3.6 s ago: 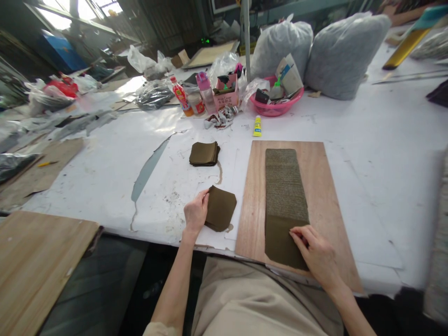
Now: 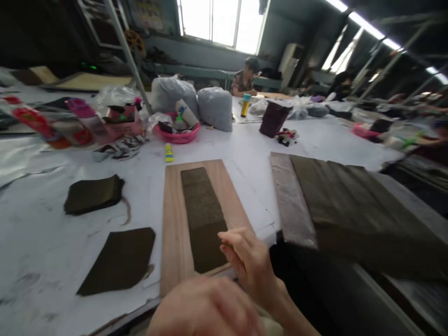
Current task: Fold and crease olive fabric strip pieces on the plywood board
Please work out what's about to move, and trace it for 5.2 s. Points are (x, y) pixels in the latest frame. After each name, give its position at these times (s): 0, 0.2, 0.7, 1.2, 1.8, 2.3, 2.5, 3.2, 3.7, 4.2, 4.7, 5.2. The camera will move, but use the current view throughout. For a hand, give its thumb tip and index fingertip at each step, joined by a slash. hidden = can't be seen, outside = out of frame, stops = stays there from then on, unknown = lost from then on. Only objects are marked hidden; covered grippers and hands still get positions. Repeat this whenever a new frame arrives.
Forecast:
right hand: (228, 256)/(222, 245) (215, 267)/(211, 249) (217, 274)/(214, 263) (210, 234)/(208, 230) (210, 232)/(208, 234) (215, 230)/(215, 224) (206, 234)/(203, 231) stops

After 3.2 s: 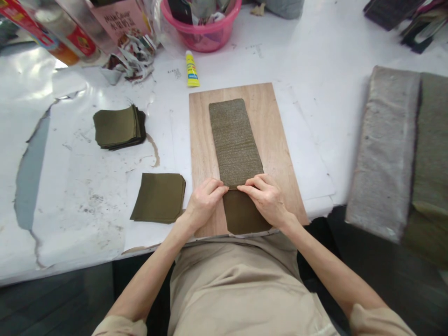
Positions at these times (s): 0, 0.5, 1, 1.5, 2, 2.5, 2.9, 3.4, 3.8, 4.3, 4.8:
olive fabric piece: (246, 211) (246, 212) (246, 212) (246, 211) (246, 210) (251, 211) (252, 210) (254, 211) stops
left hand: (224, 193)/(229, 191) (223, 195)/(230, 191) (224, 195)/(230, 192) (224, 196)/(230, 191) (220, 199)/(227, 191) (228, 200)/(237, 188) (229, 201)/(239, 188) (233, 202)/(246, 188) (236, 201)/(250, 188) (240, 198)/(256, 187) (243, 199)/(258, 186)
right hand: (246, 191)/(237, 188) (247, 190)/(237, 188) (248, 189)/(236, 188) (245, 191)/(237, 189) (244, 191)/(237, 188) (253, 190)/(245, 188) (256, 190)/(247, 187) (266, 188)/(257, 186) (266, 189)/(257, 186) (272, 188)/(262, 187) (273, 190)/(264, 185)

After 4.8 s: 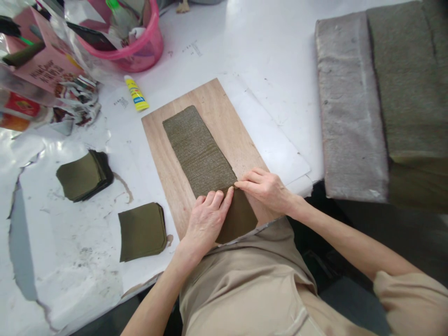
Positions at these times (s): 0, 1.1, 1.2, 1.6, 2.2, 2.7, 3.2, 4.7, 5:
olive fabric piece: (234, 215) (231, 212) (229, 213) (231, 214) (224, 219) (148, 226) (148, 228) (141, 231) (141, 231)
left hand: (220, 206)/(231, 189) (205, 216)/(208, 202) (202, 218)/(202, 208) (209, 209)/(209, 203) (189, 220)/(197, 217) (118, 234)/(120, 226) (124, 233)/(119, 227) (207, 202)/(204, 200) (199, 203)/(203, 202)
right hand: (244, 189)/(236, 186) (248, 190)/(238, 185) (248, 188)/(239, 185) (233, 192)/(233, 191) (233, 196)/(235, 193) (230, 199)/(232, 196) (231, 198)/(230, 198) (215, 196)/(211, 193) (217, 195)/(212, 195)

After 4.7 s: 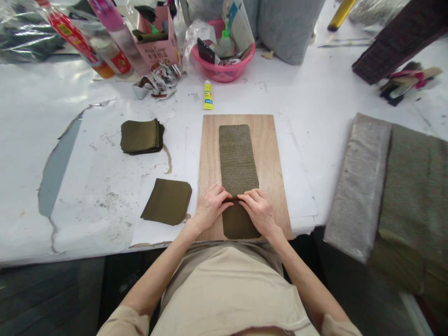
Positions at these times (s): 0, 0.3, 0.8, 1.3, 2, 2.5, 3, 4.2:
left hand: (232, 203)/(231, 200) (228, 200)/(229, 201) (226, 203)/(230, 201) (226, 203)/(231, 200) (224, 204)/(229, 201) (227, 208)/(236, 199) (229, 209)/(238, 199) (232, 209)/(246, 198)
right hand: (241, 201)/(238, 198) (243, 201)/(238, 199) (245, 200)/(237, 198) (245, 201)/(235, 199) (241, 203)/(234, 199) (242, 202)/(234, 198) (249, 201)/(241, 198) (260, 200)/(252, 197)

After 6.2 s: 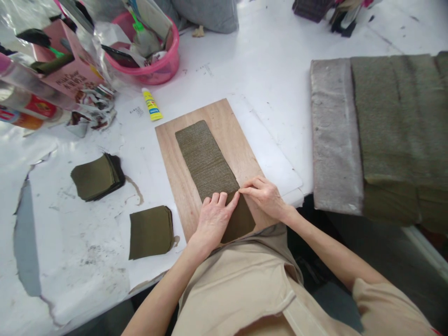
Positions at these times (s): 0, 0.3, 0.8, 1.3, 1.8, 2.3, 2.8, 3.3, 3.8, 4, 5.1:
olive fabric piece: (234, 217) (233, 217) (228, 218) (229, 223) (156, 237) (150, 231) stops
left hand: (225, 207)/(237, 193) (218, 212)/(228, 197) (205, 219)/(205, 216) (228, 208)/(227, 200) (141, 230)/(150, 225) (133, 234)/(127, 226) (143, 235)/(138, 219) (147, 232)/(137, 219) (198, 215)/(201, 203) (220, 207)/(223, 198) (206, 204)/(208, 203)
right hand: (246, 193)/(239, 192) (246, 196)/(236, 192) (240, 196)/(236, 195) (232, 203)/(234, 206) (233, 200)/(233, 196) (231, 200)/(231, 197) (231, 201)/(229, 201) (221, 201)/(220, 200) (221, 202)/(219, 205) (223, 201)/(222, 202) (222, 200)/(215, 199)

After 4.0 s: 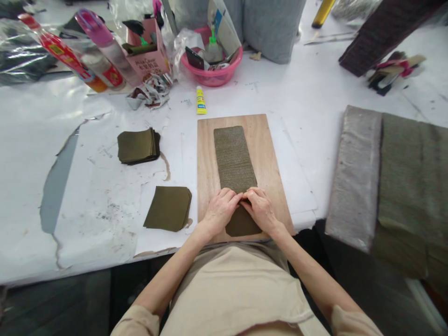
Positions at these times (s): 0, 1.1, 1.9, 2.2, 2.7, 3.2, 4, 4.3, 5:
left hand: (239, 205)/(243, 198) (228, 198)/(229, 198) (225, 201)/(230, 199) (226, 202)/(230, 199) (225, 202)/(230, 198) (219, 204)/(225, 199) (230, 206)/(237, 197) (232, 207)/(242, 197) (234, 206)/(247, 197)
right hand: (244, 200)/(243, 201) (243, 199)/(237, 196) (245, 198)/(236, 196) (244, 199)/(235, 196) (243, 199)/(236, 196) (243, 198)/(234, 195) (249, 198)/(242, 196) (253, 196)/(246, 194) (257, 197)/(250, 196)

